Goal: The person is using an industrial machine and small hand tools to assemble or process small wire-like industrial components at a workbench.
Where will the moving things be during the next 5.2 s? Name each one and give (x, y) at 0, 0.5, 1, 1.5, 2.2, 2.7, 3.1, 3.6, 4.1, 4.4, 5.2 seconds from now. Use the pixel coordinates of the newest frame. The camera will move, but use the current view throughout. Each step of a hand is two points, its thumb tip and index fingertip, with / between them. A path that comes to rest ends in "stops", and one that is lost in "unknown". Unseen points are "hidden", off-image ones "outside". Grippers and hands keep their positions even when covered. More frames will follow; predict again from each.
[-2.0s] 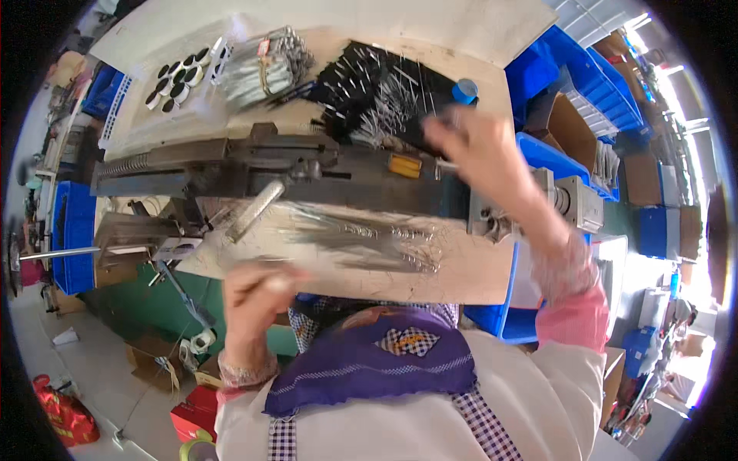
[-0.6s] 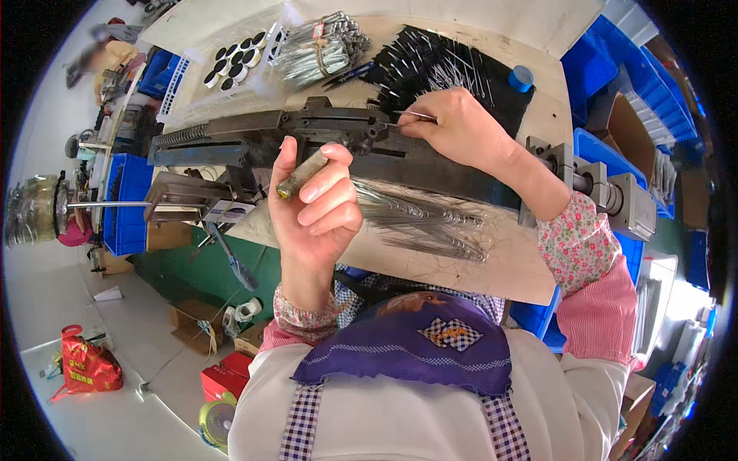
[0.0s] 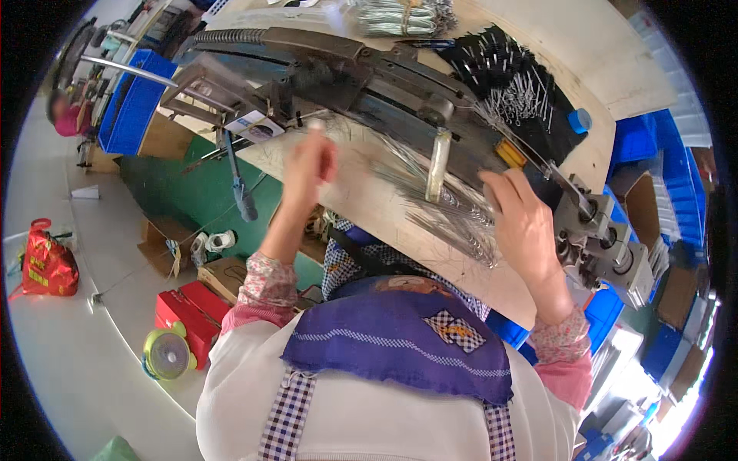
yellow slotted bristle holder: (510, 153) (533, 233) (561, 132) (506, 127) (498, 129) (499, 122) (495, 121) (499, 138) (517, 174) stops
small flat metal plate: (491, 197) (559, 242) (554, 171) (537, 100) (515, 122) (510, 118) (513, 119) (505, 211) (533, 275) (608, 281) (536, 164)
silver clamp lever: (438, 165) (438, 165) (438, 165) (438, 165) (438, 165) (438, 165) (438, 165) (438, 165) (438, 165) (438, 165) (467, 160)
blue-handled lever: (244, 201) (244, 201) (244, 201) (244, 201) (244, 201) (244, 201) (244, 201) (244, 201) (218, 182) (208, 175) (241, 203)
looped brush wire: (507, 129) (507, 129) (507, 129) (507, 129) (507, 129) (507, 129) (507, 129) (507, 129) (507, 129) (507, 129) (520, 143)
looped brush wire: hidden hidden hidden hidden hidden hidden hidden hidden (517, 263) (565, 256) (485, 156)
left hand: (329, 131)/(343, 149) (395, 139)/(409, 155) (501, 126)/(506, 148) (494, 125)/(505, 150) (446, 105)/(505, 124) (447, 95)/(506, 120) (436, 87)/(499, 122) (476, 122)/(495, 135) (298, 177)/(257, 140) (221, 189)/(184, 181) (487, 183)/(489, 204)
right hand: (500, 180)/(497, 172) (545, 217)/(558, 221) (570, 139)/(569, 123) (519, 123)/(508, 114) (532, 136)/(525, 118) (531, 133)/(524, 120) (530, 140)/(537, 126) (507, 225)/(517, 207) (522, 273)/(530, 259) (590, 261)/(591, 254) (550, 171)/(541, 150)

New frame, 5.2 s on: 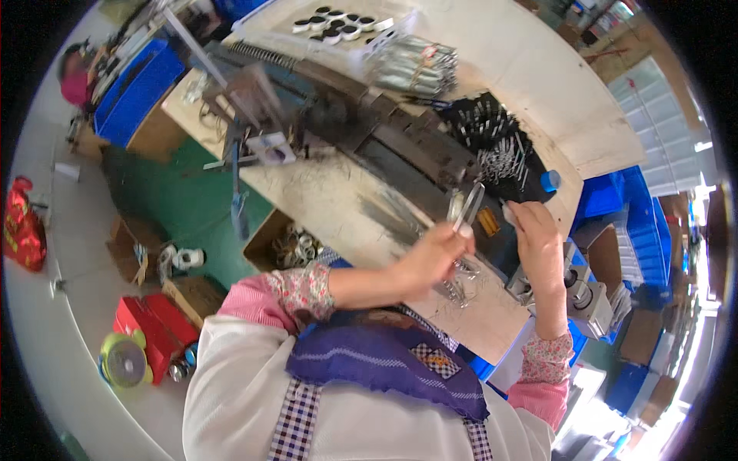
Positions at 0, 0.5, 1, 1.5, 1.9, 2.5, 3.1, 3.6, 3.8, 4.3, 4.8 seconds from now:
yellow slotted bristle holder: (488, 221) (488, 221) (488, 221) (488, 221) (488, 221) (486, 231) (544, 210) (487, 186) (487, 192) (481, 185) (481, 182)
small flat metal plate: (510, 216) (510, 215) (510, 214) (482, 173) (484, 178) hidden hidden (516, 167) (508, 180) (499, 181) (488, 176)
silver clamp lever: (455, 207) (408, 162) (408, 162) (414, 159) (440, 204) stops
looped brush wire: (472, 205) (421, 247) (505, 206) (477, 166) (472, 168) (478, 174) stops
left hand: (469, 228)/(469, 246) (416, 248)/(412, 256) (489, 211)/(484, 207) (402, 143)/(433, 179) (442, 223)/(438, 210) (311, 156)/(322, 161) (487, 188)/(486, 205) (482, 181)/(491, 204) (474, 167)/(506, 192) (443, 163)/(487, 182) (451, 158)/(491, 180)
right hand: (521, 221)/(516, 204) (542, 183)/(544, 180) (508, 214)/(512, 207) (474, 174)/(480, 167) (474, 182)/(478, 175) (491, 229)/(502, 227) (553, 217)/(555, 212) (503, 185)/(492, 177) (506, 188)/(497, 178) (511, 195)/(510, 186) (503, 192)/(501, 183)

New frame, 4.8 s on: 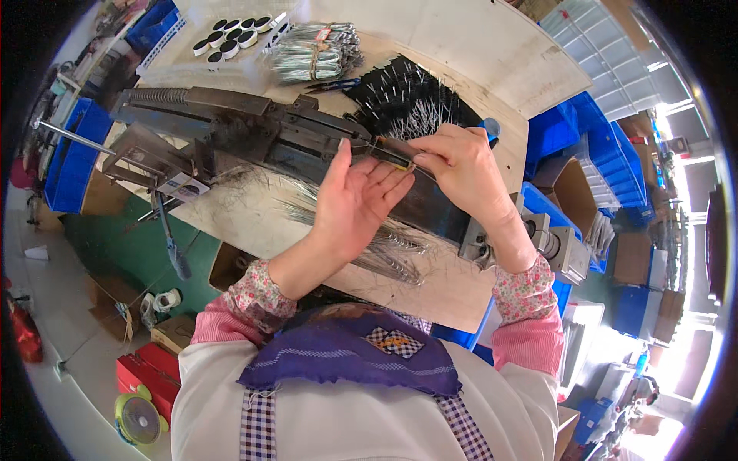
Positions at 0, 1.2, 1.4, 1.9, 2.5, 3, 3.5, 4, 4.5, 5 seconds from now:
yellow slotted bristle holder: (394, 154) (395, 150) (392, 151) (389, 160) (419, 198) stops
small flat metal plate: (399, 146) (439, 120) (410, 146) (428, 230) (437, 290) (551, 274) (450, 184) (443, 184) (437, 184) (393, 145)
looped brush wire: (378, 149) (378, 149) (378, 149) (378, 149) (378, 149) (378, 149) (423, 178) hidden hidden hidden
looped brush wire: hidden hidden hidden hidden (412, 281) (478, 276) (378, 196) (405, 185) (429, 175) (370, 142)
left hand: (349, 141)/(404, 149) (345, 142)/(397, 151) (345, 142)/(394, 153) (364, 153)/(389, 157) (207, 221)/(173, 197) (345, 258)/(322, 208) (377, 221)/(382, 234) (261, 214)/(276, 215) (416, 183)/(410, 181) (310, 177)/(324, 213)
right hand: (421, 158)/(415, 150) (447, 143)/(447, 127) (430, 167)/(426, 146) (424, 200)/(431, 192) (430, 295)/(432, 279) (528, 259)/(529, 252) (460, 187)/(451, 169) (454, 173)/(451, 157) (442, 182)/(438, 176) (378, 145)/(381, 135)

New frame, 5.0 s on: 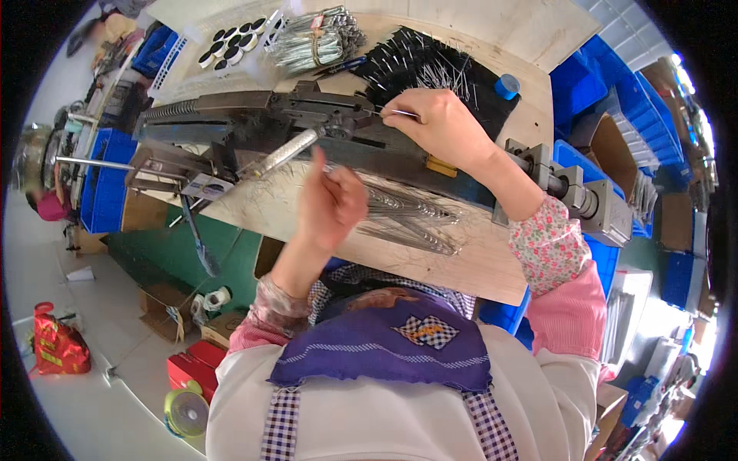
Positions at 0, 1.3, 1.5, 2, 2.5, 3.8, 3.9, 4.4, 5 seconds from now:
yellow slotted bristle holder: (441, 166) (445, 175) (458, 203) (517, 144) (493, 112) (407, 123) (402, 120) (406, 118) (397, 122)
small flat metal plate: (405, 114) hidden hidden (555, 141) (535, 101) (411, 110) (415, 116) (415, 114) (417, 99)
looped brush wire: (378, 114) (394, 120) stops
left hand: (325, 157)/(342, 189) (255, 218)/(228, 206) (247, 167)/(266, 170) (469, 153)/(466, 177) (438, 130)/(445, 149) (356, 123)/(415, 125) (352, 122)/(414, 121) (356, 109)/(418, 114) (340, 115)/(397, 120)
right hand: (388, 116)/(391, 107) (459, 164)/(466, 158) (470, 200)/(479, 200) (519, 134)/(513, 144) (505, 104)/(497, 95) (437, 115)/(426, 103) (438, 121)/(433, 115) (439, 119)/(434, 112) (436, 122)/(434, 101)

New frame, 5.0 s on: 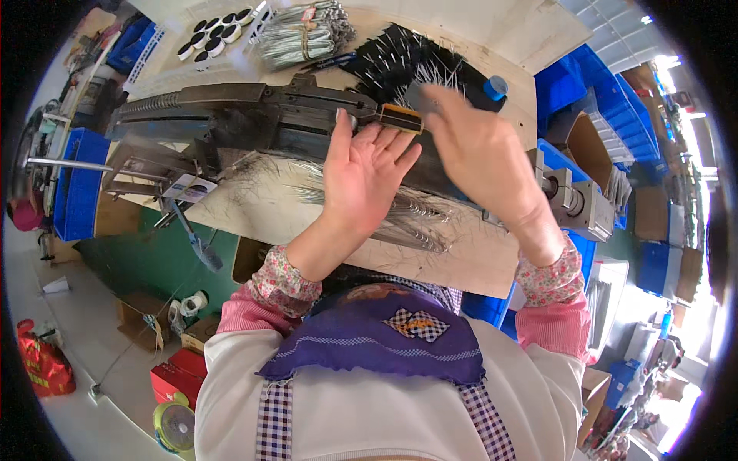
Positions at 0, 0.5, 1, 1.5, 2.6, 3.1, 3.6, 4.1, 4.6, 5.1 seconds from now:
yellow slotted bristle holder: (400, 119) (408, 129) (426, 161) (426, 161) (426, 161) (426, 161) (426, 161) (426, 161) (423, 157) (521, 189)
small flat metal plate: (420, 97) (447, 199) (457, 256) (581, 250) (472, 118) (454, 151) (401, 104) (398, 112) (473, 140) (549, 182)
blue-handled lever: (205, 252) (205, 252) (205, 252) (182, 226) (199, 256) stops
looped brush wire: hidden hidden (437, 248) (542, 235) (322, 214) (443, 141) (369, 104) (372, 111) (386, 116) (386, 116)
left hand: (337, 110)/(396, 117) (367, 111)/(403, 122) (310, 226)/(290, 188) (212, 236)/(176, 229) (299, 206)/(319, 207) (421, 159)/(413, 155) (301, 143)/(336, 167) (362, 164)/(368, 156) (234, 166)/(254, 177) (433, 150)/(432, 179)
right hand: (439, 120)/(437, 99) (439, 167)/(436, 141) (461, 258)/(457, 246) (561, 238)/(561, 232) (469, 112)/(468, 103) (456, 146)/(455, 140) (387, 111)/(386, 102) (390, 120)/(388, 112) (431, 152)/(434, 145) (517, 176)/(518, 183)

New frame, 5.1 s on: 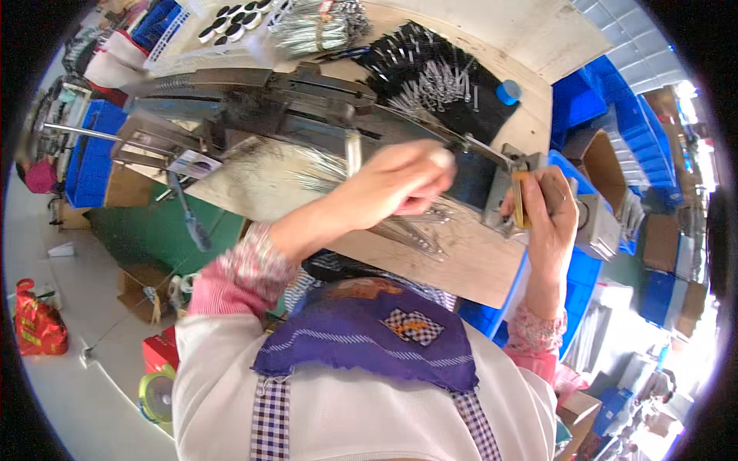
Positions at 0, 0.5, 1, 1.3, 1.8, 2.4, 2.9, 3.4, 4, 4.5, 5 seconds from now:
yellow slotted bristle holder: (520, 198) (453, 102) (423, 129) (430, 126) (400, 111) (405, 115) (408, 117) (408, 117) (401, 115) (412, 130) (431, 174)
small flat metal plate: (551, 194) (496, 144) (445, 109) (454, 94) (435, 99) (410, 107) (418, 97) (415, 108) (412, 109) (465, 196) (497, 266)
left hand: (430, 149)/(427, 179) (408, 120)/(416, 135) (407, 124)/(416, 139) (415, 125)/(429, 147) (359, 104)/(424, 114) (357, 104)/(414, 107) (350, 108)/(414, 114) (351, 106)/(410, 111) (340, 107)/(402, 114) (379, 123)/(409, 133) (253, 204)/(226, 171)
right hand: (517, 184)/(518, 192) (464, 107)/(457, 93) (428, 120)/(424, 122) (437, 112)/(425, 109) (448, 131)/(425, 105) (435, 115)/(427, 107) (441, 110)/(434, 97) (438, 115)/(434, 102) (431, 129)/(432, 112) (441, 226)/(443, 206) (482, 262)/(485, 252)

